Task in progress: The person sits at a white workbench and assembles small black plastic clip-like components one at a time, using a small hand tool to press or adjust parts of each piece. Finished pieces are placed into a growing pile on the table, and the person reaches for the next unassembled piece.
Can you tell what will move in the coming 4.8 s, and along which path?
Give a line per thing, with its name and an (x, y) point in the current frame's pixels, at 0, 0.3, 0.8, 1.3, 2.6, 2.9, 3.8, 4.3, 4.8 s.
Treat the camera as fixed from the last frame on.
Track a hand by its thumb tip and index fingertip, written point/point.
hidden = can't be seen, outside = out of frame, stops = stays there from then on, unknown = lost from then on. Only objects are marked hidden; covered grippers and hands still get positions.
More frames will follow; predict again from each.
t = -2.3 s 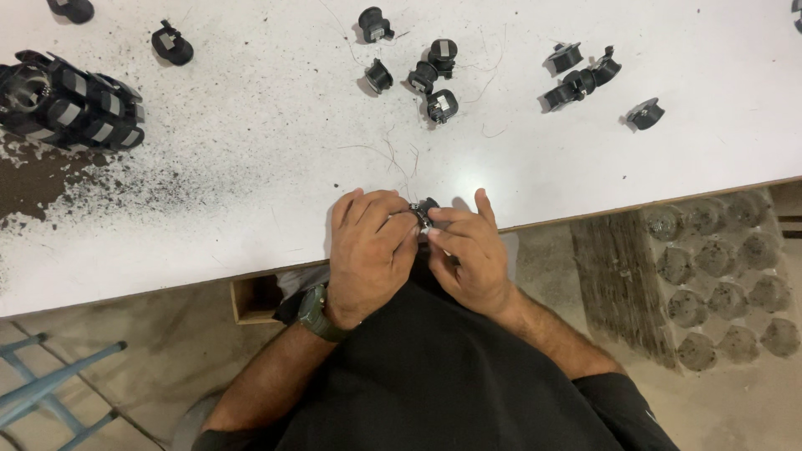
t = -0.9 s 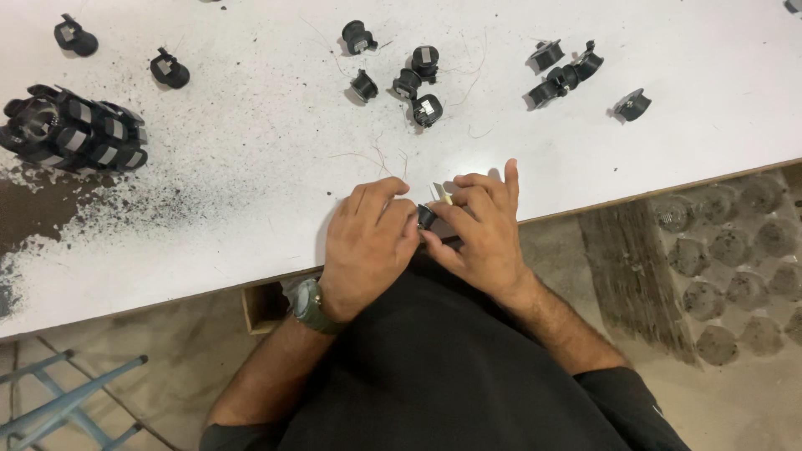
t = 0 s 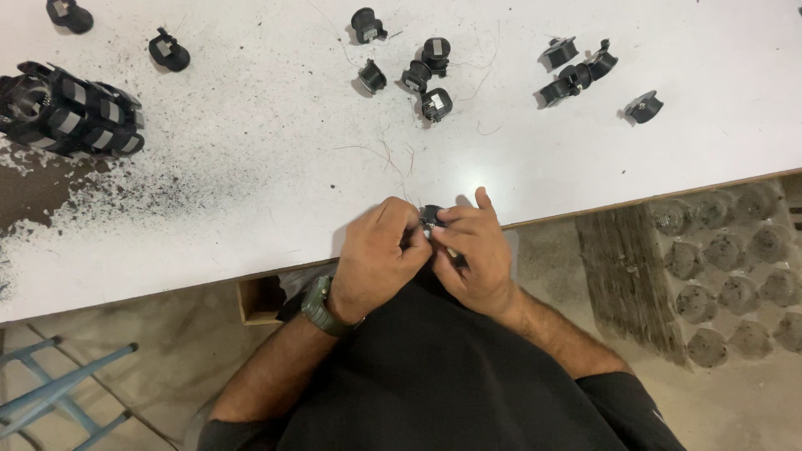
black plastic spool: (430, 217) (447, 183) (539, 97) stops
black plastic spool: (435, 104) (435, 104) (433, 102) (445, 200) (436, 206) stops
small metal hand tool: (452, 254) (469, 222) (465, 196) (460, 170) (455, 242) (455, 240) (454, 182) (454, 190) (457, 190)
left hand: (417, 227)/(410, 226) (429, 222)/(422, 218) (448, 117)/(416, 103) (433, 217)/(439, 195) (429, 226)/(429, 221) (422, 222)/(419, 213) (413, 215)/(414, 193) (416, 218)/(414, 212) (398, 239)/(390, 219)
right hand: (437, 243)/(438, 234) (458, 209)/(458, 198) (391, 247)/(384, 238) (451, 220)/(456, 188) (445, 238)/(448, 229) (446, 237)/(451, 229) (443, 223)/(449, 195) (436, 226)/(444, 201) (436, 225)/(448, 203)

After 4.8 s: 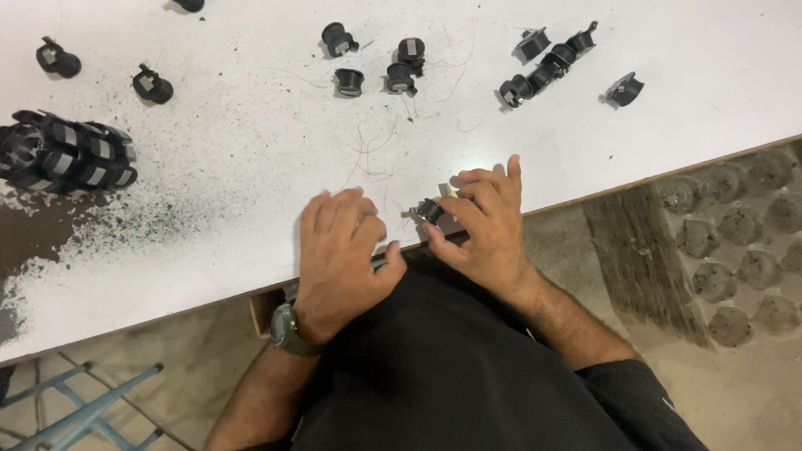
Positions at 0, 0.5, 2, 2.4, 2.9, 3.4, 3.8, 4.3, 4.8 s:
black plastic spool: (427, 210) (427, 211) (426, 220) (427, 221) (557, 102) stops
black plastic spool: (400, 78) (400, 78) (400, 78) (400, 78) (401, 76) (318, 131) (325, 196) (415, 211) (422, 209)
small metal hand tool: (447, 190) (447, 191) (449, 248) (450, 250) (513, 173) (426, 151) (386, 310) (433, 182) (449, 192)
left hand: (392, 245)/(382, 226) (384, 253)/(371, 247) (411, 235)/(405, 233) (411, 235)/(405, 231) (394, 125)/(406, 88) (326, 149)/(306, 135) (329, 209)/(325, 178) (407, 227)/(411, 195) (415, 230)/(408, 215)
right hand: (430, 227)/(439, 204) (429, 226)/(439, 204) (439, 244)/(442, 234) (439, 245)/(441, 236) (502, 180)/(503, 169) (427, 158)/(430, 149) (397, 312)/(390, 303) (428, 234)/(433, 197) (434, 231)/(443, 206)

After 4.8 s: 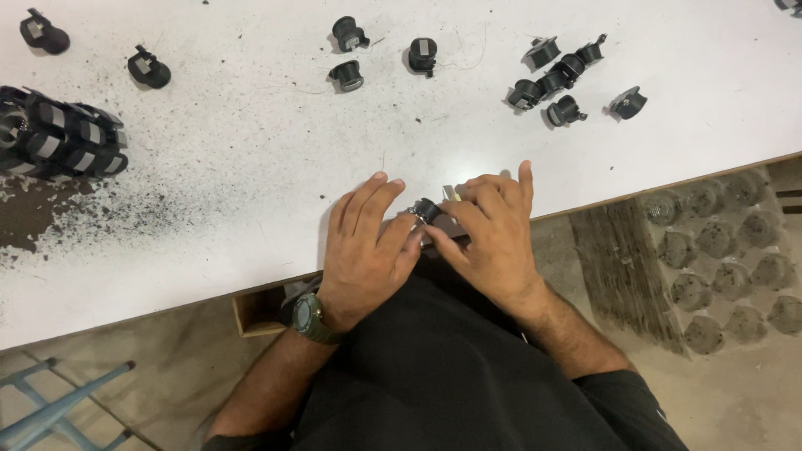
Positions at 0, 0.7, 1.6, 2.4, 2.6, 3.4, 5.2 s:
black plastic spool: (425, 210) (422, 212) (423, 214) (420, 211) (417, 213) (420, 217) (493, 143)
small metal hand tool: (450, 194) (445, 246) (447, 258) (440, 194) (440, 196) (442, 200) (495, 160)
left hand: (414, 231)/(409, 216) (412, 230)/(410, 224) (409, 229)/(409, 219) (395, 223)/(394, 215) (403, 229)/(400, 222) (404, 221)/(398, 212) outside
right hand: (433, 233)/(444, 208) (435, 243)/(438, 234) (432, 243)/(433, 240) (423, 228)/(432, 205) (421, 231)/(432, 210) (422, 236)/(433, 214) (492, 164)/(494, 155)

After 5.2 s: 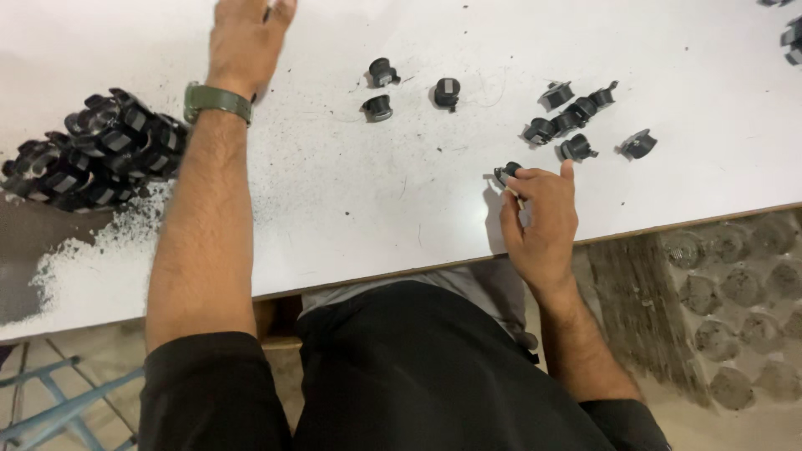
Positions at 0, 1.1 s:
black plastic spool: (510, 174) (533, 165)
small metal hand tool: (511, 190) (533, 191)
black plastic spool: (446, 93) (434, 183)
black plastic spool: (382, 73) (414, 155)
black plastic spool: (377, 108) (403, 178)
left hand: outside (427, 224)/(421, 205)
right hand: (508, 194)/(510, 185) (534, 203)/(529, 198)

